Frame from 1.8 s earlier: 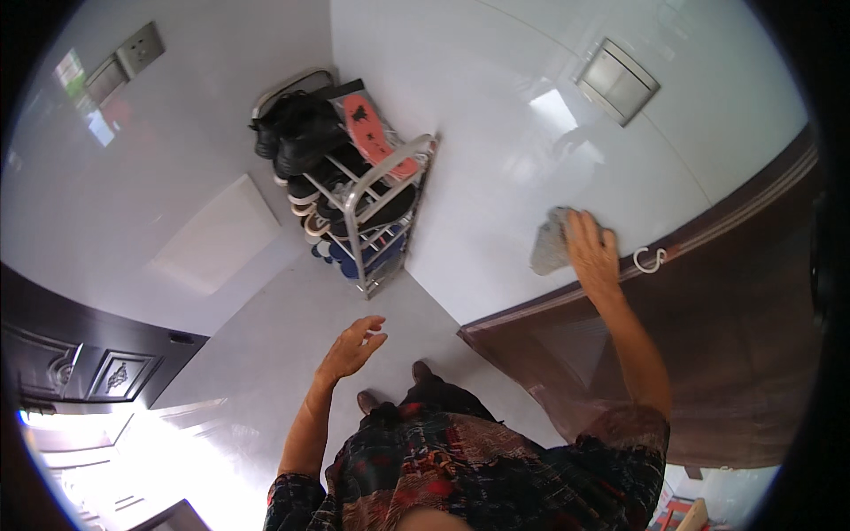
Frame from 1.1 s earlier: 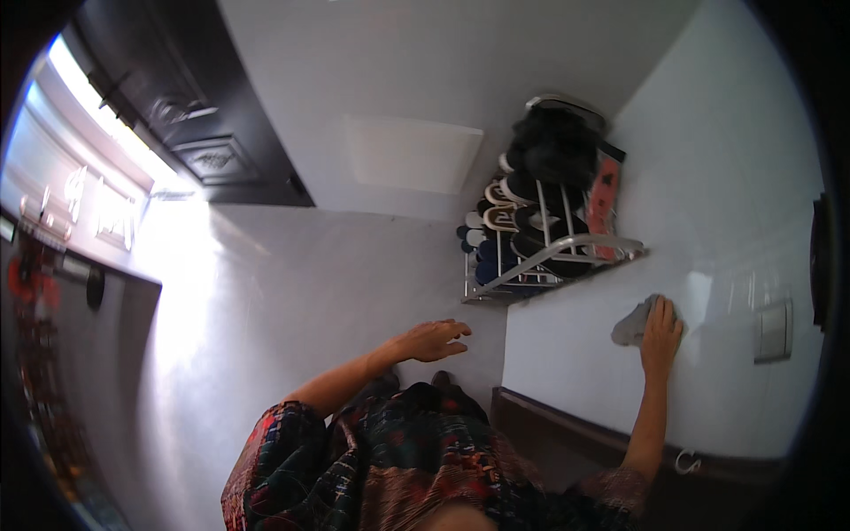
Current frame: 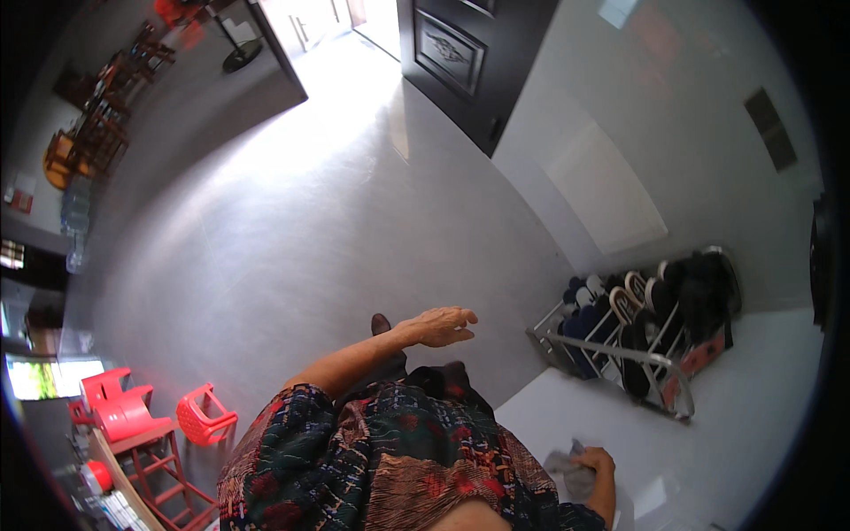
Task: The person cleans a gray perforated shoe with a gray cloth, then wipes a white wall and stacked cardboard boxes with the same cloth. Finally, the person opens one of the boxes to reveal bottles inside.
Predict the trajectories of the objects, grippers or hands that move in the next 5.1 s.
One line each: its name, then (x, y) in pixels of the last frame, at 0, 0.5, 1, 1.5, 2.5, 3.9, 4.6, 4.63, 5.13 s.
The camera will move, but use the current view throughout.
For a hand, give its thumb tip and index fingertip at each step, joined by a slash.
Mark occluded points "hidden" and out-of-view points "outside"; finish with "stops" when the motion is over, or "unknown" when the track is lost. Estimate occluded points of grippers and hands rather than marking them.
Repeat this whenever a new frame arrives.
gray cloth: (570, 471) (408, 248) (350, 205) (244, 299) (172, 433) outside outside outside hidden
left hand: (472, 336)/(474, 322) (400, 233)/(411, 226) (328, 196)/(334, 191) (199, 294)/(209, 286) (162, 450)/(165, 446) outside unknown
right hand: (575, 455)/(582, 451) (415, 248)/(420, 229) (376, 199)/(372, 179) (235, 259)/(238, 262) (160, 409)/(160, 408) outside unknown

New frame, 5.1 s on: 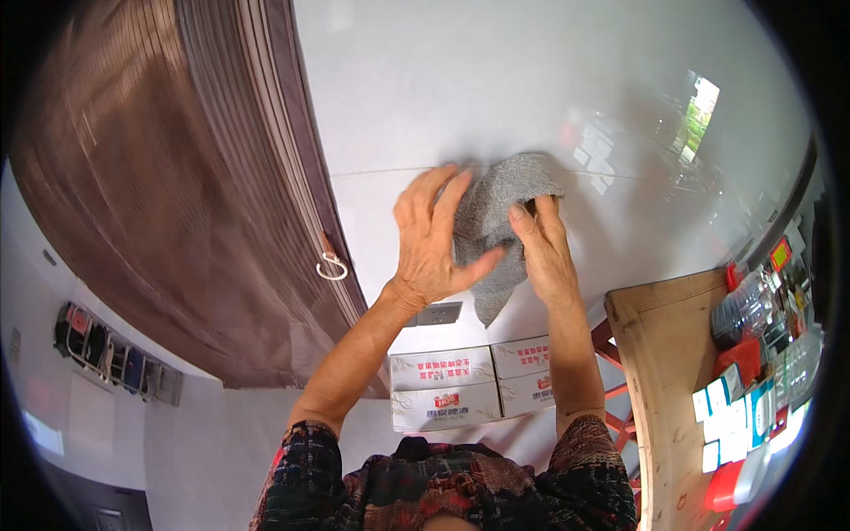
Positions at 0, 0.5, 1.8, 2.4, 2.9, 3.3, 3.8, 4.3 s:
gray cloth: (502, 223) (505, 255) (545, 317) (506, 192) (430, 69) (455, 18) (625, 136) (591, 71)
left hand: (486, 232)/(460, 181) (448, 182)/(482, 192) (456, 255)/(438, 247) (433, 212)/(397, 180) (438, 220)/(406, 186) (434, 221)/(400, 188) (429, 221)/(390, 189) (420, 222)/(382, 189)
right hand: (515, 207)/(519, 177) (551, 260)/(549, 234) (573, 284)/(559, 266) (453, 214)/(461, 196) (381, 96)/(352, 63) (431, 32)/outside (633, 103)/(655, 95) (575, 73)/(588, 38)

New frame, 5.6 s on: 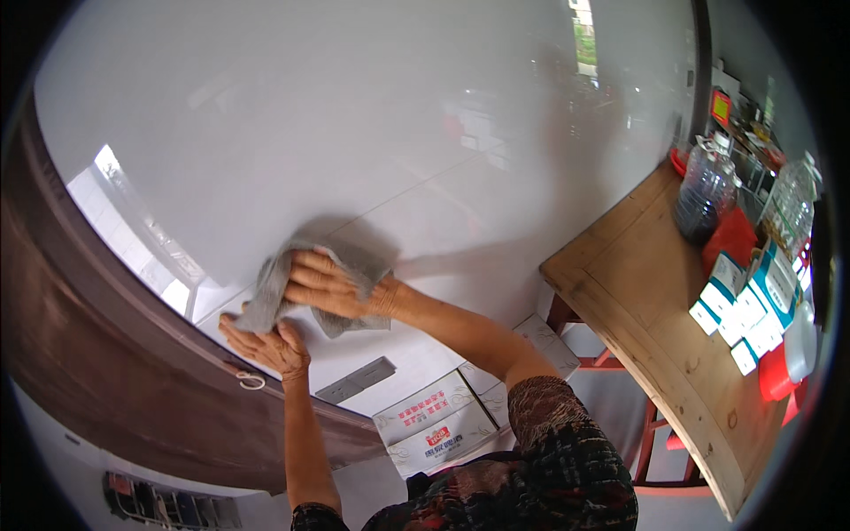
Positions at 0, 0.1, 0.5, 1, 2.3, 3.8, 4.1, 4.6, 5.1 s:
gray cloth: (319, 279) (359, 225) (550, 179) (567, 139) (244, 307) (347, 330) (306, 358) (424, 225) (586, 140)
left hand: (277, 324)/(241, 309) (275, 322)/(240, 309) (267, 328)/(231, 313) (271, 329)/(233, 317) (318, 421)/(295, 416) (327, 451)/(316, 447) (324, 437)/(314, 430) (374, 330)/(362, 315) (459, 219)/(433, 188)
right hand: (310, 292)/(297, 281) (346, 246)/(335, 224) (535, 165)/(557, 156) (552, 122)/(574, 112) (238, 319)/(217, 314) (355, 343)/(336, 349) (318, 367)/(298, 372) (410, 247)/(407, 226) (567, 129)/(583, 118)

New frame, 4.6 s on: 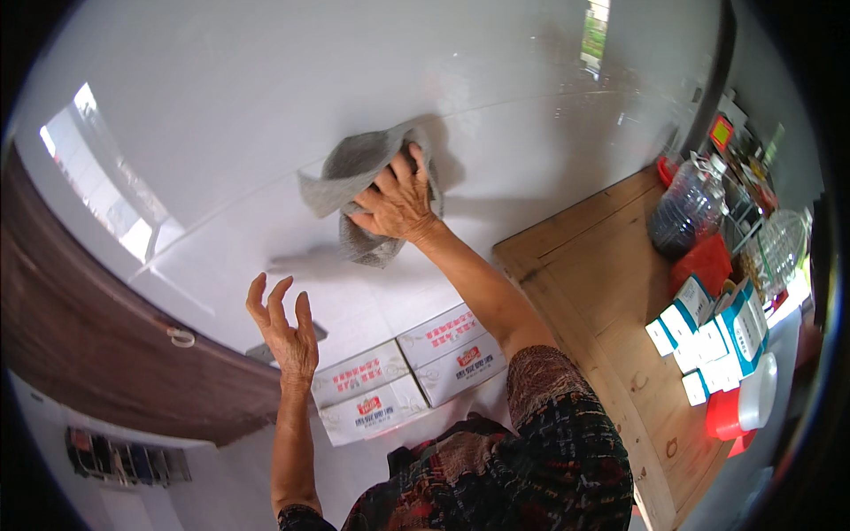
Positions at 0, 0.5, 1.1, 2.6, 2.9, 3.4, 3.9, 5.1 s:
gray cloth: (369, 189) (573, 126) (576, 78) (413, 240) (455, 275) (375, 232) hidden (391, 285)
left hand: (302, 296)/(290, 279) (406, 187)/(380, 151) (410, 181)/(377, 148) (302, 271)/(280, 239) (312, 267)/(289, 236) (305, 269)/(282, 235) (301, 272)/(270, 238) (263, 321)/(236, 287)
right hand: (352, 210)/(351, 189) (554, 111)/(574, 103) (550, 64)/(575, 52) (394, 232)/(414, 221) (459, 260)/(468, 259) (337, 236)/(375, 221) unknown

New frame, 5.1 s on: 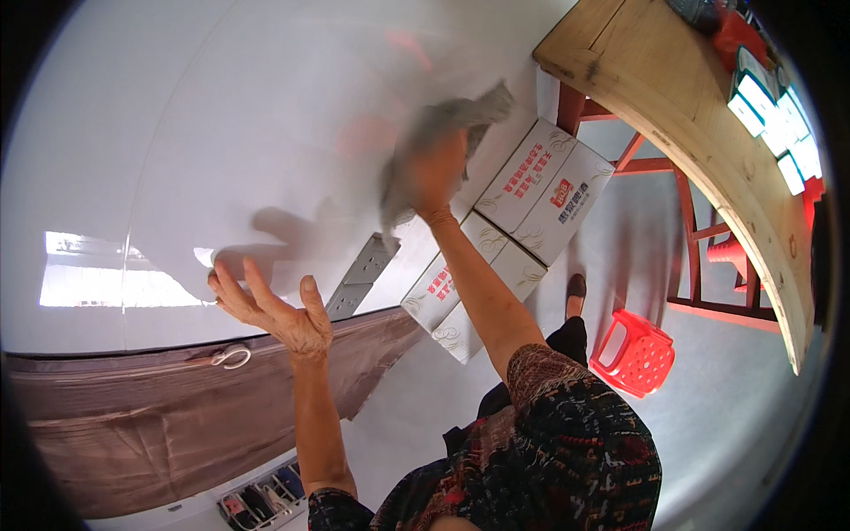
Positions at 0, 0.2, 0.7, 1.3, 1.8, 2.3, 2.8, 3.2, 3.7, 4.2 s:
gray cloth: (436, 153) (446, 210) (410, 293) (393, 289) (419, 271) (433, 237) (529, 215) (554, 144) (573, 173) (558, 235)
left hand: (306, 278)/(246, 260) (311, 275)/(257, 256) (314, 263)/(260, 246) (320, 257)/(269, 241) (311, 251)/(265, 235) (320, 230)/(264, 223) (461, 275)/(419, 254) (521, 301)/(479, 269) (522, 297)/(478, 271) (519, 299)/(494, 262)
right hand: (398, 169)/(423, 140) (425, 187)/(454, 177) (412, 255)/(404, 253) (406, 252)/(385, 246) (407, 242)/(409, 230) (442, 213)/(446, 199) (521, 231)/(516, 212) (532, 153)/(537, 137) (549, 197)/(546, 179) (535, 251)/(553, 231)

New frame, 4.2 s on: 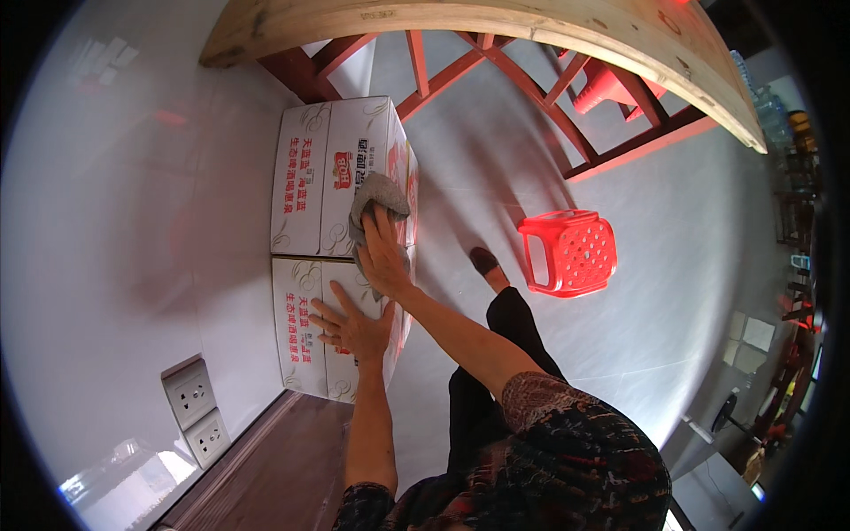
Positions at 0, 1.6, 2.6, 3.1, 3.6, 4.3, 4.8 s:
gray cloth: (377, 212) hidden (366, 207) (346, 231) (368, 315) (289, 309) (312, 348)
left hand: (391, 303)/(334, 287) (398, 318)/(343, 301) (374, 296)/(328, 281) (363, 300)/(316, 285) (341, 307)/(310, 295) (311, 290)/(285, 277) (329, 350)/(310, 337)
right hand: (365, 246)/(369, 213) (502, 225)/(509, 216) (343, 226)/(329, 221) (327, 264)/(322, 256) (382, 325)/(354, 320) (437, 280)/(441, 282) (465, 272)/(465, 275)

